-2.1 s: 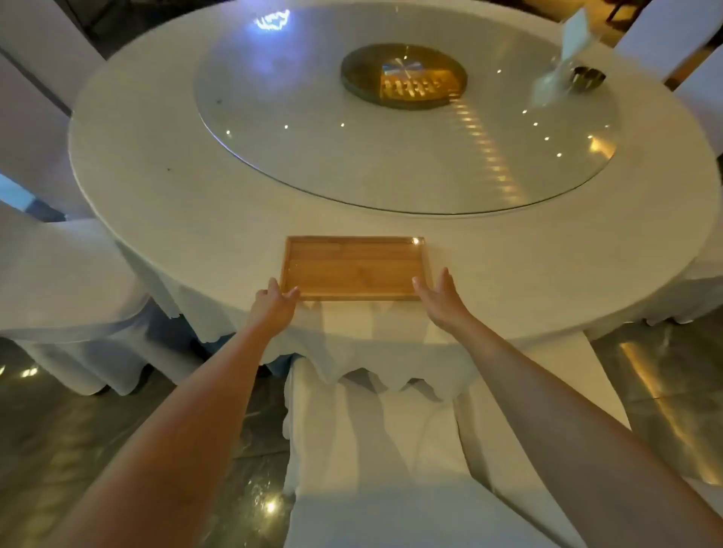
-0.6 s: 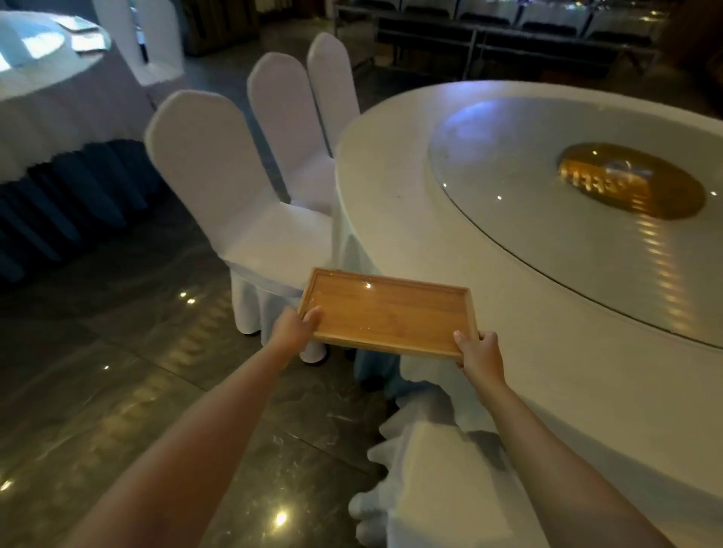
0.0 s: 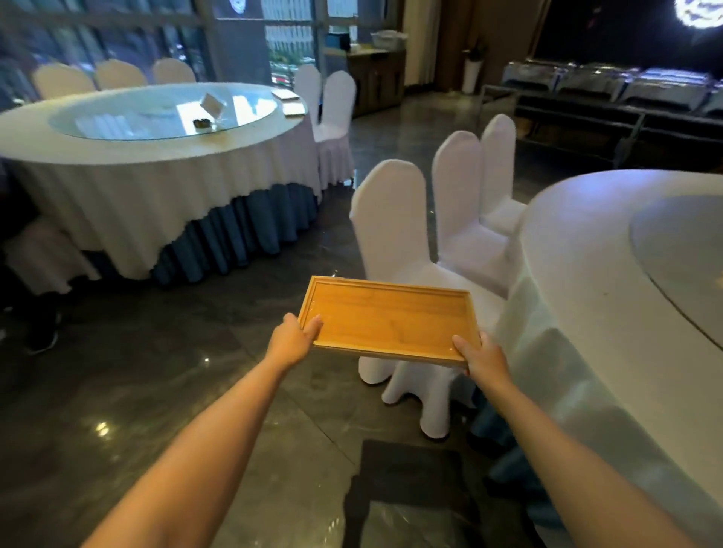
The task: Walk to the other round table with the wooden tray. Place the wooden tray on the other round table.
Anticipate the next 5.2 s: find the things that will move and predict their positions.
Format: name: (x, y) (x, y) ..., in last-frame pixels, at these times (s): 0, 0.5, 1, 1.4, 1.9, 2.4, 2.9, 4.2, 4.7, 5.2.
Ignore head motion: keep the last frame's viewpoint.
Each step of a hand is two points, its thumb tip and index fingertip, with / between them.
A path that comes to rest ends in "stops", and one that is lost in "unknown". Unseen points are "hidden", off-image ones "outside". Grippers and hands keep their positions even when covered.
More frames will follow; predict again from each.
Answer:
rectangular wooden tray: (389, 320) (309, 213) (276, 164) (265, 131) (287, 112) (302, 104) (300, 94) (298, 102) stops
left hand: (317, 315)/(297, 321) (257, 224)/(245, 237) (238, 170)/(233, 183) (234, 135)/(230, 145) (264, 116)/(262, 125) (283, 109)/(281, 118) (282, 100)/(284, 107) (294, 113)/(302, 115) (294, 113)/(302, 118) (295, 114)/(300, 123)
right hand: (454, 331)/(457, 333) (357, 211)/(361, 213) (312, 166)/(317, 167) (295, 133)/(301, 135) (309, 114)/(313, 116) (320, 105)/(323, 107) (315, 93)/(316, 94) (298, 103)/(296, 106) stops

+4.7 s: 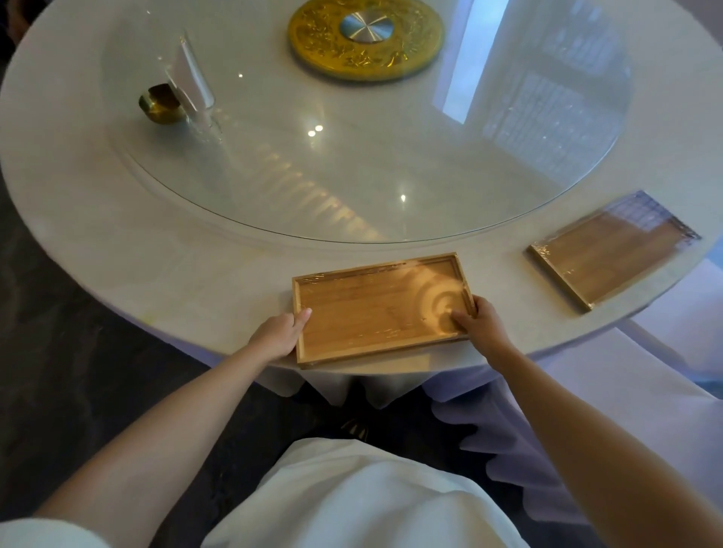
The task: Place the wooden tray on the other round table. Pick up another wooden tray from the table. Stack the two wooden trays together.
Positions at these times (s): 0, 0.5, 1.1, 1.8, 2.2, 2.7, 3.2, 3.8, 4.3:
rectangular wooden tray: (383, 307) (381, 309) (393, 319) stops
rectangular wooden tray: (613, 249) (613, 249) (613, 249) (608, 249) (603, 250) (561, 232) (430, 265) (385, 297) (385, 301)
left hand: (311, 307)/(303, 341) (310, 310)/(304, 337) (390, 262)/(370, 278) (551, 256)/(520, 284) (551, 256)/(520, 276) (491, 234)/(456, 243) (350, 264)/(323, 278) (302, 290)/(288, 307) (302, 297)/(287, 311)
right hand: (454, 309)/(452, 305) (454, 311)/(462, 299) (555, 261)/(557, 248) (664, 221)/(673, 220) (658, 225)/(669, 228) (622, 225)/(636, 229) (492, 265)/(497, 257) (447, 293)/(468, 290) (447, 303)/(469, 298)

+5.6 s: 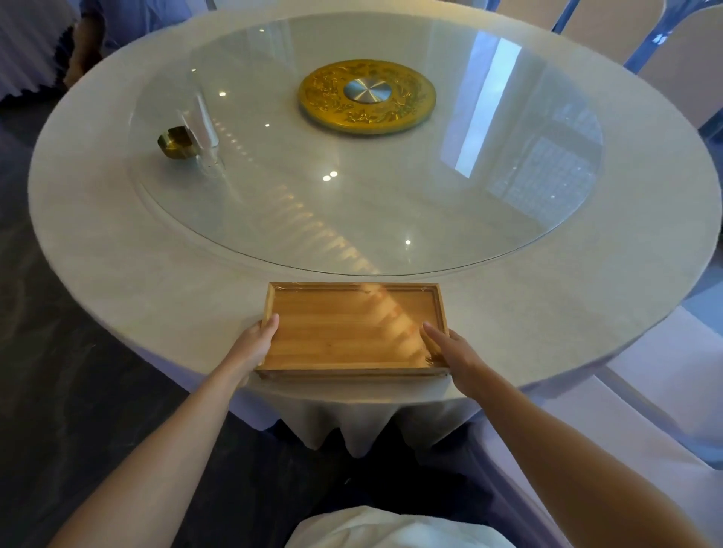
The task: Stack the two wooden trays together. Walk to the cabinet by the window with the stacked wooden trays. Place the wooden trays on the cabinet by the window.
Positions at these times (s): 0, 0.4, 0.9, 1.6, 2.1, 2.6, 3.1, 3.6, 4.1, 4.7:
rectangular wooden tray: (352, 372) (433, 364) outside hidden hidden hidden hidden hidden hidden hidden
rectangular wooden tray: (354, 327) (448, 312) outside hidden hidden hidden hidden hidden hidden hidden
rectangular wooden tray: hidden (430, 368) outside hidden hidden hidden hidden hidden hidden hidden
left hand: (278, 310)/(275, 317) (372, 265)/(371, 275) outside unknown
right hand: (422, 323)/(418, 330) (535, 345)/(522, 347) outside unknown

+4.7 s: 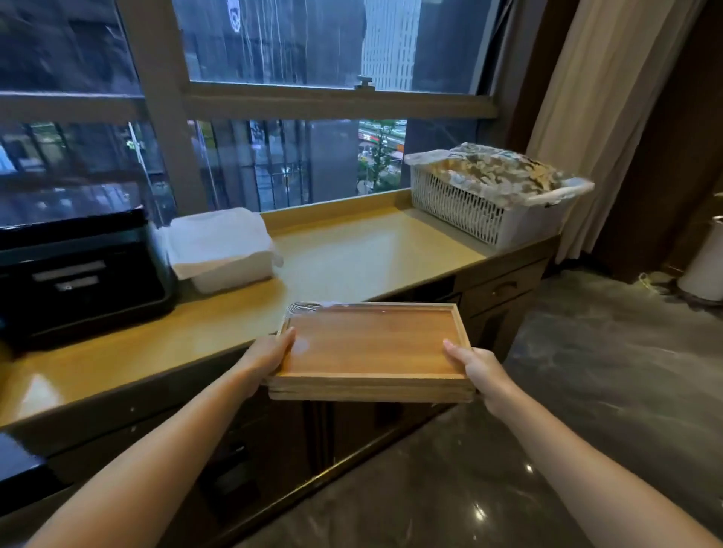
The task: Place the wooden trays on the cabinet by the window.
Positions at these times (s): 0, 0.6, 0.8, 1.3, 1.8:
rectangular wooden tray: (371, 389) (365, 257) (362, 241) (349, 236) (346, 233)
rectangular wooden tray: (372, 341) (360, 235) (354, 222) (340, 219) (338, 219)
rectangular wooden tray: (371, 398) (367, 261) (363, 244) (350, 238) (347, 234)
left hand: (293, 327)/(292, 343) (313, 235)/(313, 253) (314, 223)/(314, 239) (305, 221)/(307, 232) (309, 216)/(308, 222)
right hand: (444, 339)/(441, 351) (395, 225)/(397, 233) (386, 213)/(388, 222) (369, 210)/(370, 218) (367, 213)/(368, 216)

